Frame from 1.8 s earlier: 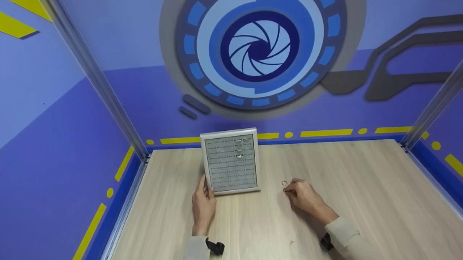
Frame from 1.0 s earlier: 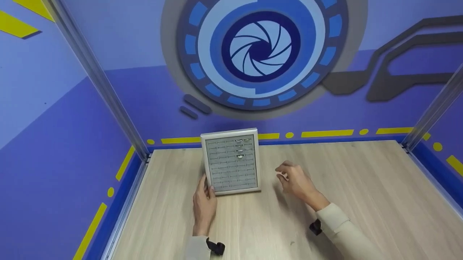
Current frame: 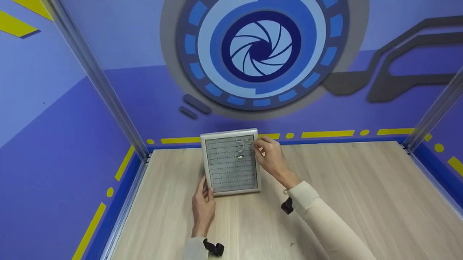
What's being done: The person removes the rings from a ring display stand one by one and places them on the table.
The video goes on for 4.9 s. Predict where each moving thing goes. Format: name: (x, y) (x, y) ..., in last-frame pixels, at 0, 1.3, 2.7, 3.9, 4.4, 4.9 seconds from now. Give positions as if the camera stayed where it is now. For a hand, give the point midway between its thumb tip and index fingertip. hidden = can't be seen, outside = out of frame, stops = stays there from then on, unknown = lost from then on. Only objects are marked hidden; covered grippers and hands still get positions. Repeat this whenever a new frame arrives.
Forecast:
thin gold ring: (246, 141) (247, 141) (254, 145) (274, 159) (278, 166) (285, 173)
right hand: (255, 149) (250, 143) (257, 149) (278, 165) (283, 172) (290, 179)

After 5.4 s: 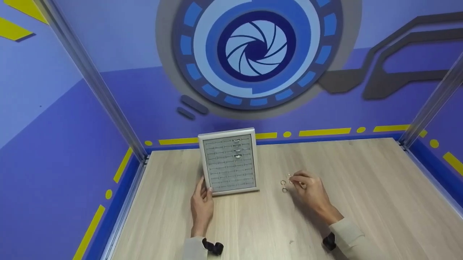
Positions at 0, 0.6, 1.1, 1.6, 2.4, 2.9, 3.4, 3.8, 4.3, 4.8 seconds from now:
thin gold ring: (289, 177) (291, 183) (292, 189) (292, 190) (293, 189) (294, 190) hidden hidden hidden (294, 189)
right hand: (293, 183) (296, 189) (296, 192) (296, 193) (297, 193) (297, 193) (288, 181) (271, 170) (254, 161) (243, 160)

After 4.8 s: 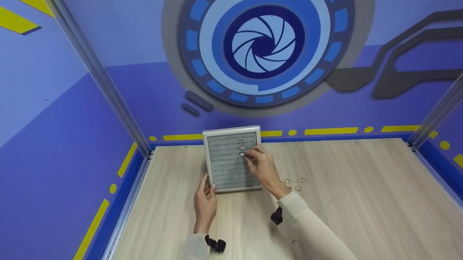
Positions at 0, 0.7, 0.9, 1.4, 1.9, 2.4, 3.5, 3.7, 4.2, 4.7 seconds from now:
wide silver ring: (242, 154) (242, 154) (242, 154) (242, 155) (243, 156) (249, 158) (266, 164) (272, 165) (281, 170) (291, 172)
right hand: (248, 158) (245, 157) (245, 157) (246, 156) (247, 157) (253, 160) (270, 170) (274, 171) (284, 177) (294, 179)

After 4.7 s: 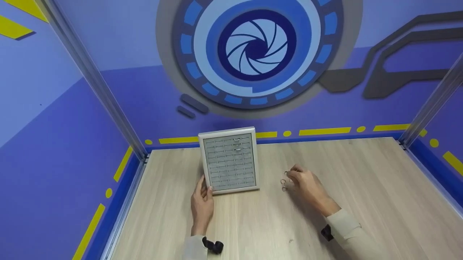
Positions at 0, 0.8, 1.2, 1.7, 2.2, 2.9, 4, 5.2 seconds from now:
wide silver ring: (287, 173) (297, 180) (300, 186) stops
right hand: (290, 179) (299, 186) (303, 190) (304, 190) (304, 191) (302, 182) (259, 157) (240, 152)

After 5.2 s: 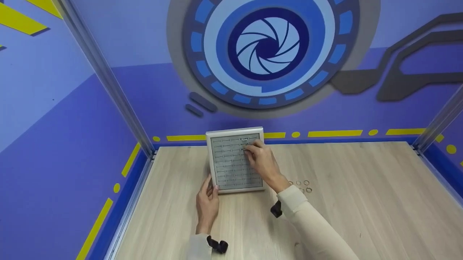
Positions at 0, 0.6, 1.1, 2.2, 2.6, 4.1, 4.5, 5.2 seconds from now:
slim silver ring: (245, 149) (245, 149) (245, 149) (247, 150) (251, 153) (273, 169) (278, 173) (285, 181)
right hand: (247, 152) (247, 152) (247, 153) (250, 154) (255, 157) (276, 175) (282, 180) (290, 188)

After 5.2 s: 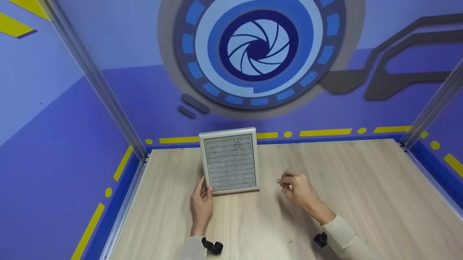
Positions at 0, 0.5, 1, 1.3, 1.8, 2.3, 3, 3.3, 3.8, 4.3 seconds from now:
slim silver ring: (279, 181) (283, 186) (284, 192) (284, 195) stops
right hand: (283, 187) (287, 192) (289, 195) (291, 198) (289, 200) (288, 201) (288, 200) (287, 199) (283, 188) (271, 176)

